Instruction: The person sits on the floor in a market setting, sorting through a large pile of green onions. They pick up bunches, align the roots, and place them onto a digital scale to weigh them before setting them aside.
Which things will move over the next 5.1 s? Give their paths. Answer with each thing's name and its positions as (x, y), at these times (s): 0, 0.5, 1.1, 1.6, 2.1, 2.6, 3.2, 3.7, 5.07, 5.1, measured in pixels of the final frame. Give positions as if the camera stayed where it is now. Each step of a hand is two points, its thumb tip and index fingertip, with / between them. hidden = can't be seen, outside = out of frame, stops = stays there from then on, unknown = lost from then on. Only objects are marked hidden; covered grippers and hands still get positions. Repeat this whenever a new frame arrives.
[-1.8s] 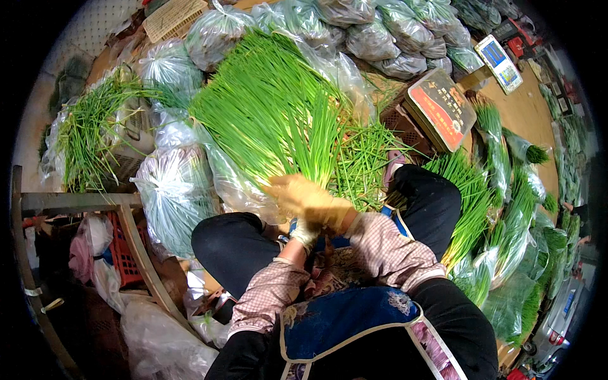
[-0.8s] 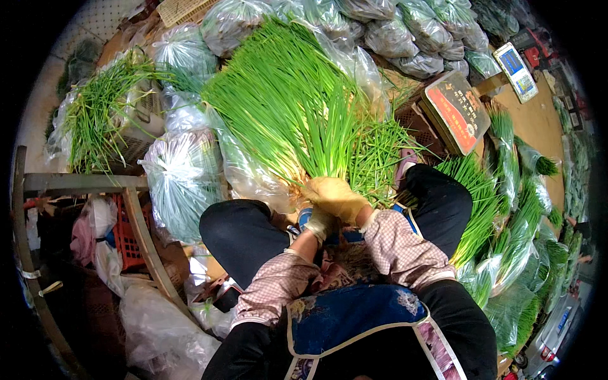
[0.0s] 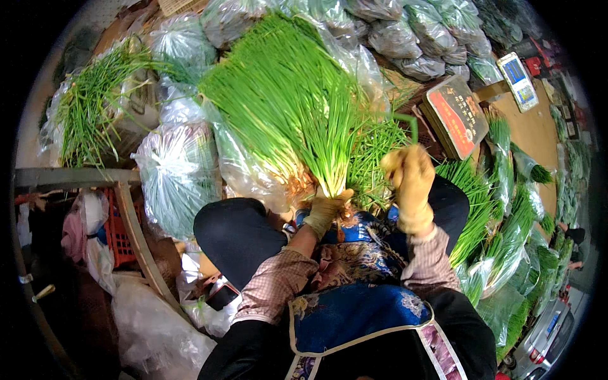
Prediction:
left hand: (342, 197)/(340, 192) (341, 192)/(340, 190) (342, 184)/(342, 187) (332, 191)/(334, 189) (329, 184)/(341, 191) (335, 187)/(338, 187) (337, 189)/(338, 185) (328, 185)/(340, 190) stops
right hand: (403, 151)/(394, 160) (344, 157)/(352, 160) (343, 154)/(350, 155) (342, 157)/(346, 154) (374, 156)/(380, 150) (344, 164)/(348, 165) (352, 156)/(356, 155) (342, 160)/(342, 155) (344, 151)/(347, 141) (343, 149)/(347, 141)

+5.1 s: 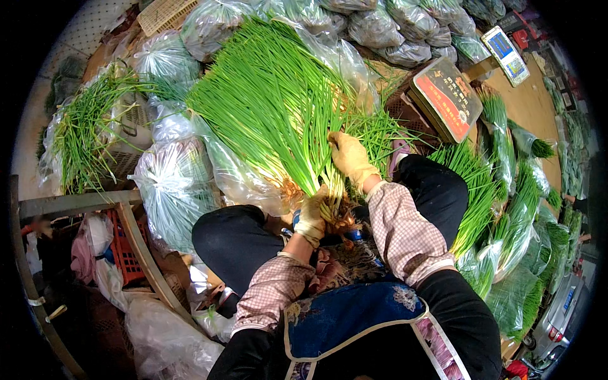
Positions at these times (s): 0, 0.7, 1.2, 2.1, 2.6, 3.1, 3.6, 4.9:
bunch of green onions: (311, 163) (310, 159) (317, 163) (300, 151) (312, 149) (315, 155) (318, 153) (345, 135)
left hand: (322, 185)/(333, 185) (327, 187)/(333, 190) (327, 191)/(337, 189) (320, 187)/(310, 178) (314, 178)/(320, 182) (309, 179)/(323, 179) (308, 182)/(326, 187) (353, 156)/(369, 154)
right hand: (329, 147)/(333, 138) (321, 178)/(324, 172) (359, 122)/(362, 120) (316, 164)/(317, 161) (335, 140)/(331, 149) (350, 179)/(356, 178) (325, 194)/(320, 194) (350, 212)/(349, 182)

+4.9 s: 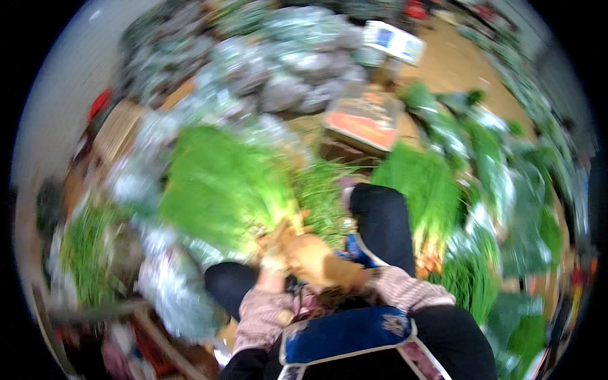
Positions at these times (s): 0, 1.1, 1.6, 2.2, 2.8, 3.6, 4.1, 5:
bunch of green onions: (266, 207) (268, 221) (253, 224) (261, 228) (259, 217) (263, 206) (247, 226) (249, 227)
left hand: (280, 219)/(296, 210) (288, 234)/(291, 225) (261, 235)/(279, 220) (286, 242)/(292, 232) (297, 248)/(300, 234) (299, 234)/(297, 230) (268, 232)/(285, 220) (268, 237)/(278, 221)
right hand: (296, 263)/(284, 241) (292, 221)/(288, 217) (274, 255)/(271, 223) (284, 218)/(275, 203) (275, 213)/(277, 212) (279, 206)/(270, 199) (287, 255)/(283, 212) (286, 263)/(284, 230)

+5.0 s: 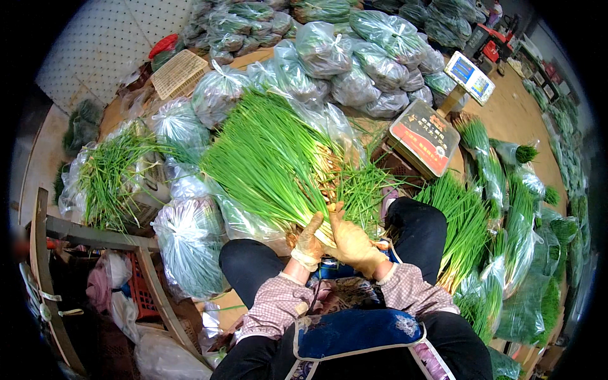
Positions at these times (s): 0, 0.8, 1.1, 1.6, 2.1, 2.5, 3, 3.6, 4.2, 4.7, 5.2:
bunch of green onions: (304, 199) (315, 191) (318, 191) (310, 195) (314, 186) (326, 180) (312, 186) (330, 190) (332, 189) (335, 191) (310, 194)
left hand: (320, 214)/(333, 204) (334, 228)/(340, 225) (333, 226)/(339, 225) (329, 219)/(333, 220) (333, 226)/(336, 224) (338, 234)/(339, 230) (329, 232)/(333, 233) (331, 245)/(332, 239) (331, 248)/(333, 242) (330, 249)/(332, 241) (323, 239)/(326, 242)
right hand: (324, 246)/(335, 214) (338, 174)/(340, 172) (345, 170)/(344, 171) (361, 174)/(358, 174) (407, 135)/(402, 137) (403, 78)/(397, 55) (422, 79)/(418, 86) (402, 98)/(390, 72) (411, 95)/(408, 92) (403, 111)/(389, 98) (416, 96)/(414, 95)

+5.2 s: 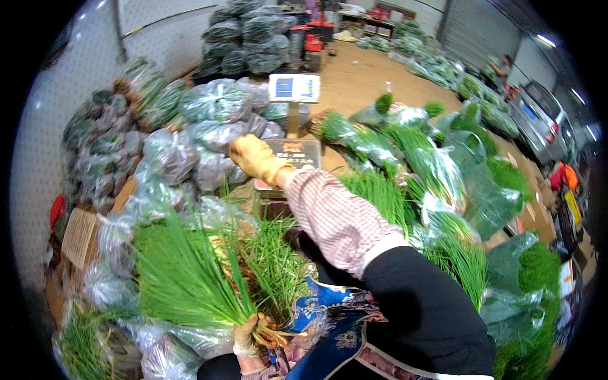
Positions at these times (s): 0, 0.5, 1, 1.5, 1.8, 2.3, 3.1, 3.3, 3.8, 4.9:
bunch of green onions: (220, 290) (205, 311) (234, 207) (388, 235) (372, 203) stops
bunch of green onions: hidden hidden hidden hidden hidden (204, 304) (204, 307) (205, 307) (190, 300) (216, 301)
left hand: (255, 315)/(260, 315) (221, 312)/(229, 293) (179, 266)/(193, 250) (212, 281)/(224, 275) (217, 288)/(221, 282) (275, 329)/(270, 333) (248, 322)/(248, 324) (238, 316)/(242, 319) (224, 320)/(232, 320) (260, 309)/(263, 304)
right hand: (240, 156)/(240, 155) (241, 324)/(232, 291) (273, 231)/(266, 217) (400, 256)/(408, 247) (395, 240)/(401, 236) (249, 294)/(243, 291) (244, 318)/(248, 307) (250, 321)/(250, 312) (215, 294)/(222, 281) (253, 299)/(254, 291)

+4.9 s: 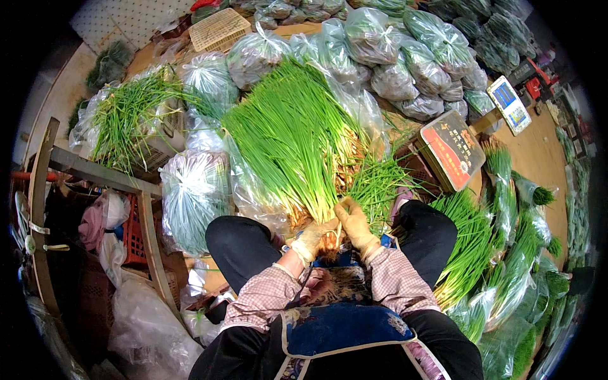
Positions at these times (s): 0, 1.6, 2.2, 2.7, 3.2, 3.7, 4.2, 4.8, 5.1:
bunch of green onions: (313, 176) (319, 183) (315, 183) (324, 182) (323, 185) (324, 184) (325, 185) (322, 181) (344, 172)
left hand: (334, 219)/(338, 217) (336, 231)/(335, 224) (337, 229)/(338, 222) (342, 232)/(343, 227) (342, 234)/(340, 227) (342, 233)/(343, 225) (337, 231)/(336, 225) (347, 243)/(340, 231) (338, 218)/(342, 217)
right hand: (337, 205)/(341, 199) (330, 195)/(334, 194) (416, 179)/(412, 178) (333, 190)/(333, 197) (328, 194)/(330, 197) (334, 191)/(336, 192) (399, 171)/(396, 172) (331, 216)/(327, 218) (353, 205)/(344, 204)

